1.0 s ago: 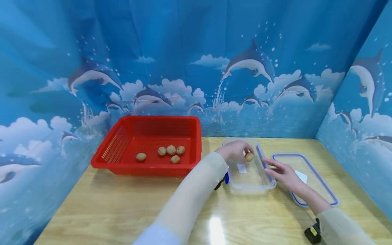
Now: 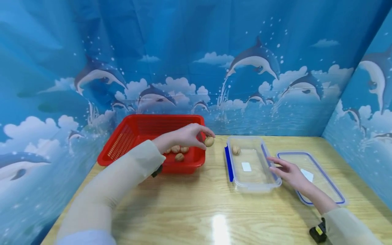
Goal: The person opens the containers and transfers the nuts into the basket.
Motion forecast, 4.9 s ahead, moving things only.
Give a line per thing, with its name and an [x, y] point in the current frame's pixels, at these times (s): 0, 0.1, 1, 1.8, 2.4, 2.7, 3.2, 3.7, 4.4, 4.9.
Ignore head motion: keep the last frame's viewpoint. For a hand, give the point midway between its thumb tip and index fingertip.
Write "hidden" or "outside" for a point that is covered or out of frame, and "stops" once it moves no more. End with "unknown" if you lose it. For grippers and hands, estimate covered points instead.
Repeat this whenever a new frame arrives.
light brown walnut: [209, 142] [202, 138] [150, 134] [143, 144] stops
left hand: [211, 143] [204, 141] [151, 136] [144, 145] [146, 141] [158, 129] [208, 137] [237, 141] [243, 149] [242, 148]

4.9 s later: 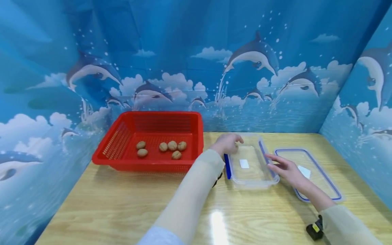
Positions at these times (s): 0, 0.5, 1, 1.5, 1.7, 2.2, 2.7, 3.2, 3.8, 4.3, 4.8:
light brown walnut: hidden [239, 154] [241, 158] [242, 159] [243, 157] [239, 143] [209, 137] [161, 133] [149, 145] [151, 148] [151, 148]
left hand: [239, 145] [242, 152] [241, 158] [242, 159] [244, 157] [241, 144] [210, 139] [163, 135] [150, 145] [153, 142] [152, 141]

